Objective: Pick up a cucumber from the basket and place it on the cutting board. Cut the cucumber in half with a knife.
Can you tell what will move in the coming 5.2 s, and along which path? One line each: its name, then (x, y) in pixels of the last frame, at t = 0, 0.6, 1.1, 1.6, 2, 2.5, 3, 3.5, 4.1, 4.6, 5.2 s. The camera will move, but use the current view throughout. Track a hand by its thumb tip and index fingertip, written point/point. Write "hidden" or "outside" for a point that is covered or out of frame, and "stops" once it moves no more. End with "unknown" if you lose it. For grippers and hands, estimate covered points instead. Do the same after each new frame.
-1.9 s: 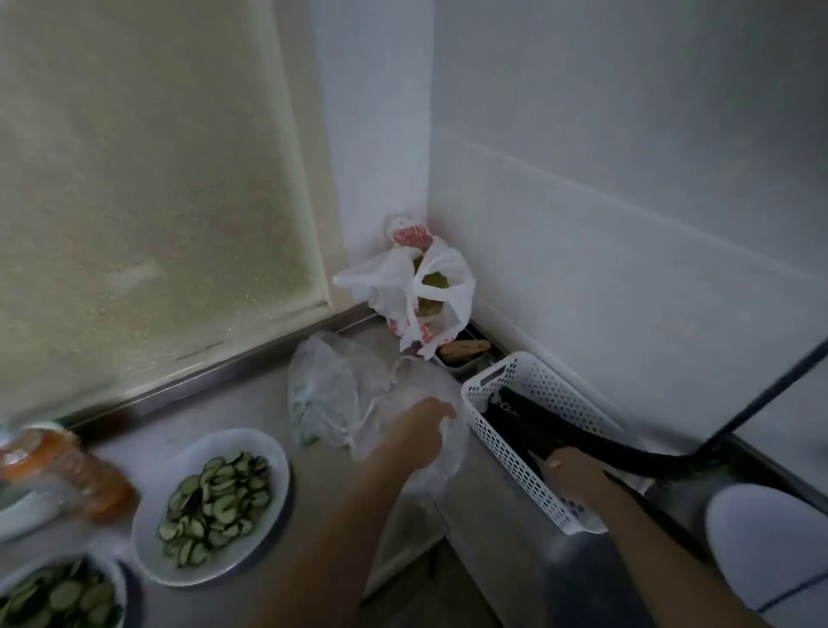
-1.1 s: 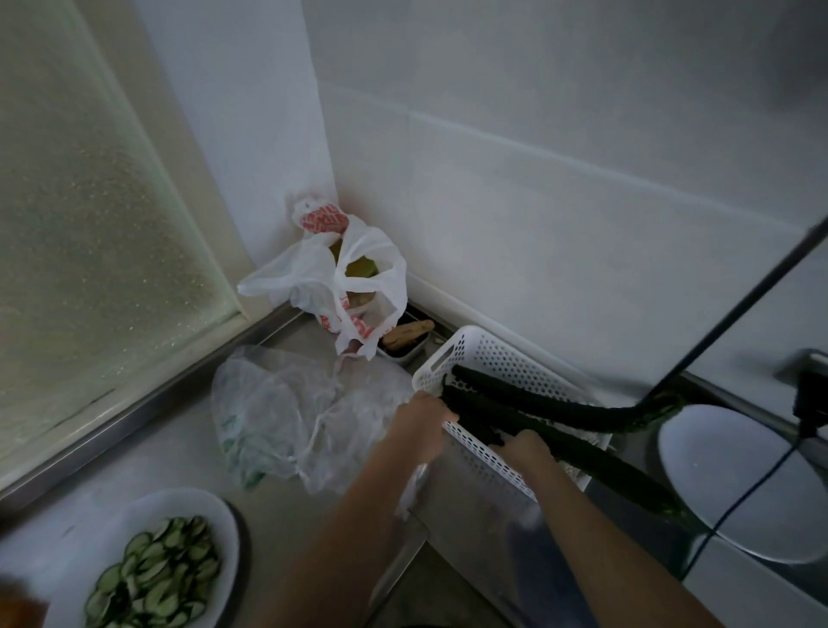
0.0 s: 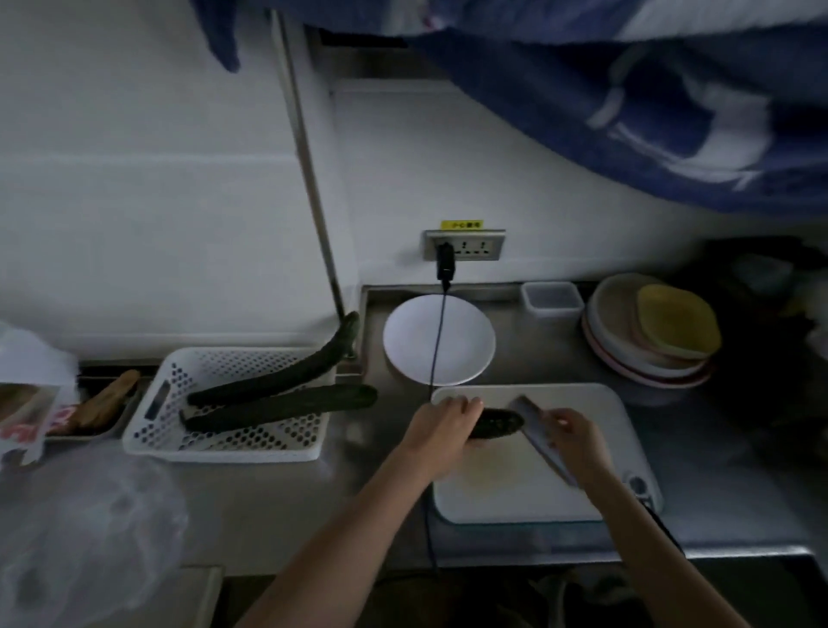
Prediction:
short dark green cucumber: (476, 423) (494, 452) (527, 438) (529, 435) (530, 433) (529, 429) (527, 433) (527, 440) (573, 427) (574, 432) (550, 426)
black-handled kitchen knife: (559, 451) (583, 445) (581, 438) (585, 440) (571, 437) (562, 441) (569, 439) (599, 436) (580, 417) (615, 433) (568, 420)
left hand: (481, 431)/(476, 395) (495, 460)/(488, 433) (523, 445)/(523, 420) (558, 455)/(565, 443) (562, 450)/(562, 436) (555, 447)/(560, 436) (552, 442)/(534, 410) (541, 442)/(517, 432) (532, 427)/(524, 426) (586, 427)/(549, 414) (538, 429)/(527, 417)
right hand: (544, 417)/(541, 424) (623, 491)/(638, 484) (593, 475)/(606, 465) (603, 469)/(607, 479) (592, 470)/(599, 482) (588, 479)/(592, 489) (591, 473)/(596, 484) (612, 472)/(613, 485) (594, 453)/(589, 453) (629, 474)/(628, 476) (582, 448)/(587, 466)

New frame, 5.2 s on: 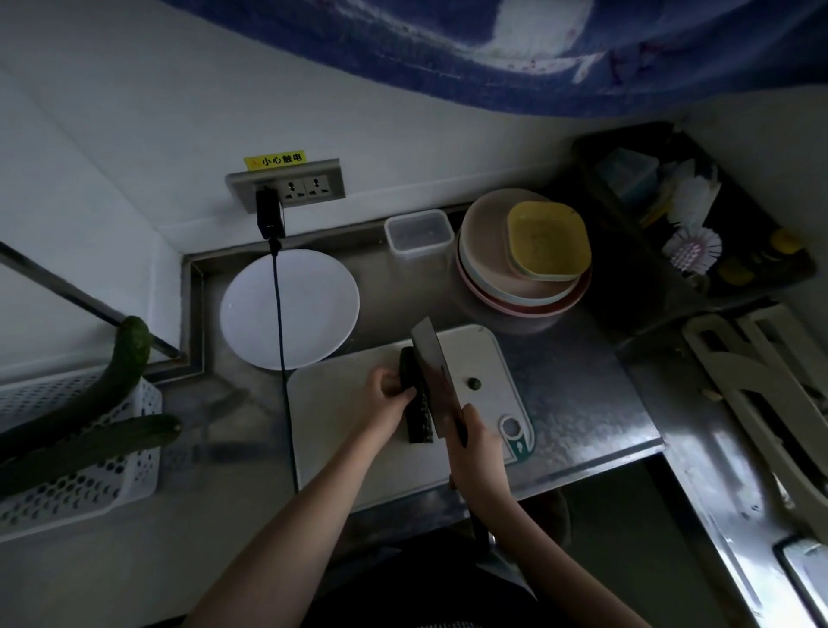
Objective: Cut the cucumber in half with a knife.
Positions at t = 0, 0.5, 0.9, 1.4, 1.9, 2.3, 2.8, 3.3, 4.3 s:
short dark green cucumber: (415, 395) (408, 397) (404, 396) (404, 395) (399, 396) (403, 394) stops
black-handled kitchen knife: (439, 379) (432, 377) (424, 379) (418, 380) (409, 381) (414, 381) stops
left hand: (412, 392)/(398, 383) (400, 396)/(397, 392) (399, 396)/(397, 394) (401, 398)/(401, 394) (396, 397)/(397, 395) (401, 398)/(399, 398) (401, 396)/(396, 401) (389, 377)/(390, 398) (409, 372)/(381, 374)
right hand: (448, 415)/(453, 433) (441, 426)/(441, 434) (430, 426)/(431, 432) (422, 433)/(426, 426) (419, 436)/(415, 433) (420, 436)/(419, 434) (422, 435)/(419, 433) (425, 445)/(425, 427) (428, 441)/(433, 401)

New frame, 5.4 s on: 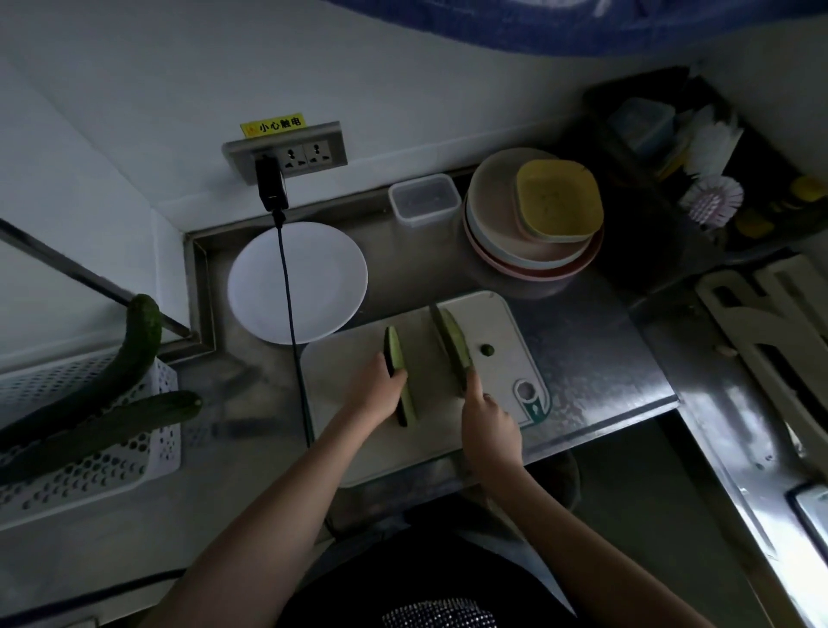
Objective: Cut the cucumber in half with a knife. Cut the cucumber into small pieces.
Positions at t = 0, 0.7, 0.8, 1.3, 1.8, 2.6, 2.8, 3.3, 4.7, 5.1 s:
short dark green cucumber: (399, 377) (397, 362) (403, 372) (402, 381) (400, 392) (400, 392) (400, 392) (409, 393) (433, 407) (442, 399)
black-handled kitchen knife: (453, 354) (538, 360) (533, 359) (544, 371) (530, 376) (485, 365) (486, 367) (485, 368) (478, 375) (484, 368)
lengthwise cucumber half: (457, 342) (457, 342) (457, 342) (465, 356) (450, 337) (371, 358) (371, 362) (369, 349) stops
left hand: (401, 367)/(393, 368) (399, 375)/(389, 350) (406, 381)/(395, 352) (454, 352)/(486, 333) (432, 335)/(463, 315) (381, 364)/(362, 343) (384, 363)/(363, 354) (395, 423)/(380, 398) (437, 410)/(438, 373) (436, 406)/(447, 376)
right hand: (476, 408)/(477, 361) (540, 396)/(540, 382) (535, 392)/(534, 380) (543, 406)/(540, 396) (533, 406)/(533, 390) (498, 409)/(494, 390) (499, 410)/(494, 392) (499, 409)/(494, 390) (497, 412)/(491, 399) (502, 410)/(498, 408)

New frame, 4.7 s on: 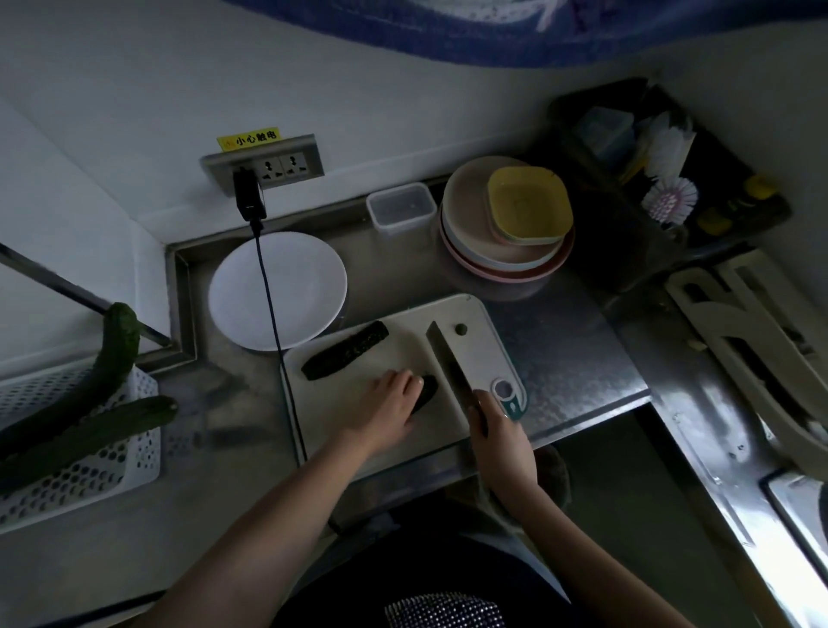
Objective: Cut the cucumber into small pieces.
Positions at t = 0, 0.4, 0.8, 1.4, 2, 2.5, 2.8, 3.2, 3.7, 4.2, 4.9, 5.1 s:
black-handled kitchen knife: (454, 374) (460, 367) (446, 369) (442, 371) (440, 371) (442, 374) (436, 376) (435, 378) (431, 380) stops
left hand: (416, 411)/(417, 374) (415, 407)/(426, 377) (409, 416)/(428, 391) (423, 394)/(442, 373) (403, 423)/(425, 393) (401, 426)/(423, 394) (405, 416)/(425, 400) (406, 411)/(426, 396) (410, 415)/(424, 399) (409, 413)/(428, 396) (403, 421)/(425, 404) (401, 419)/(422, 404)
right hand: (473, 410)/(467, 397) (477, 407)/(474, 405) (468, 412)/(469, 408) (474, 433)/(466, 407) (466, 425)/(464, 403) (471, 427)/(468, 408) (466, 430)/(462, 408) (475, 438)/(463, 401) (467, 438)/(462, 410) (473, 442)/(462, 410) stops

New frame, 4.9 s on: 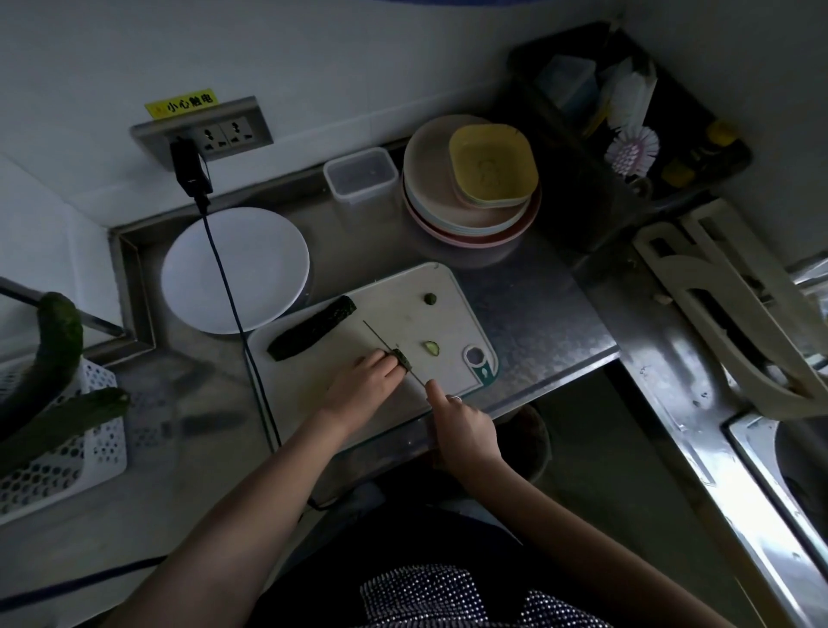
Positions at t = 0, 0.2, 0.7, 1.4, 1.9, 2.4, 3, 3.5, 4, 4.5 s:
black-handled kitchen knife: (399, 356) (400, 358) (396, 359) (397, 363) (399, 363) (400, 363) (399, 369) (399, 366) (395, 365) (433, 348)
left hand: (376, 394)/(397, 377) (374, 393)/(394, 376) (377, 390)/(393, 377) (382, 379)/(389, 378) (383, 381)/(390, 382) (376, 378)/(388, 375) (372, 383)/(390, 370) stops
right hand: (443, 414)/(432, 385) (445, 413)/(432, 384) (440, 414)/(432, 390) (444, 416)/(434, 392) (443, 418)/(434, 390) (447, 418)/(437, 392) (444, 419)/(434, 394) (445, 420)/(436, 397) (440, 420)/(432, 397) (463, 394)/(461, 381)

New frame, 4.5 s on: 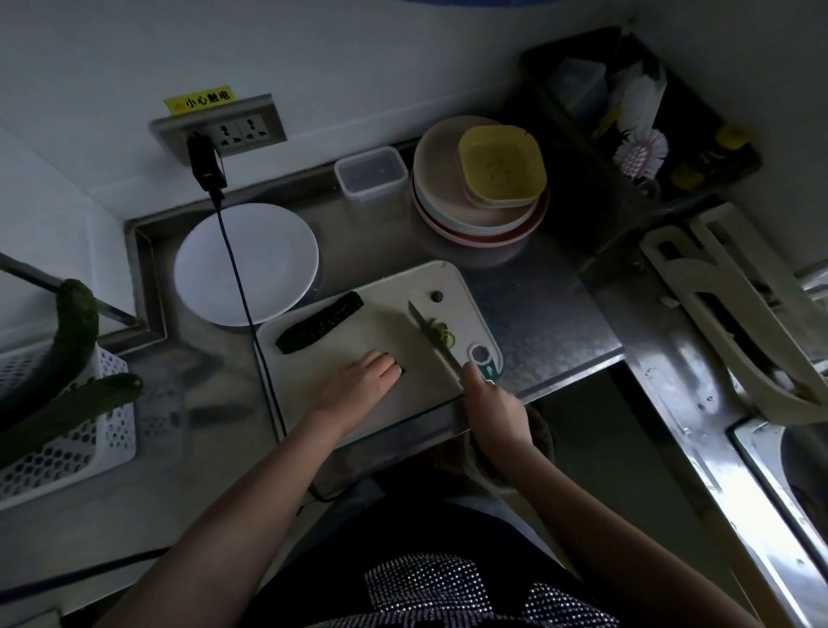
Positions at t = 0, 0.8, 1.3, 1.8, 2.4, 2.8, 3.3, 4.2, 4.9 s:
black-handled kitchen knife: (439, 344) (449, 355) (446, 363) (427, 359) (416, 331) (427, 325) (385, 359) stops
pile of thin cucumber slices: (440, 334) (438, 323) stops
left hand: (383, 380)/(393, 371) (451, 354)/(441, 339) (438, 347)/(422, 351) (383, 317)/(384, 318) (378, 397)/(370, 372) (378, 401)/(375, 373) (374, 389)/(389, 372) stops
right hand: (467, 391)/(466, 378) (486, 387)/(470, 353) (489, 395)/(476, 364) (469, 389)/(470, 378) (445, 363)/(449, 356) (452, 362)/(456, 363) (417, 398)/(422, 389) (426, 406)/(421, 388) (428, 407)/(425, 391)

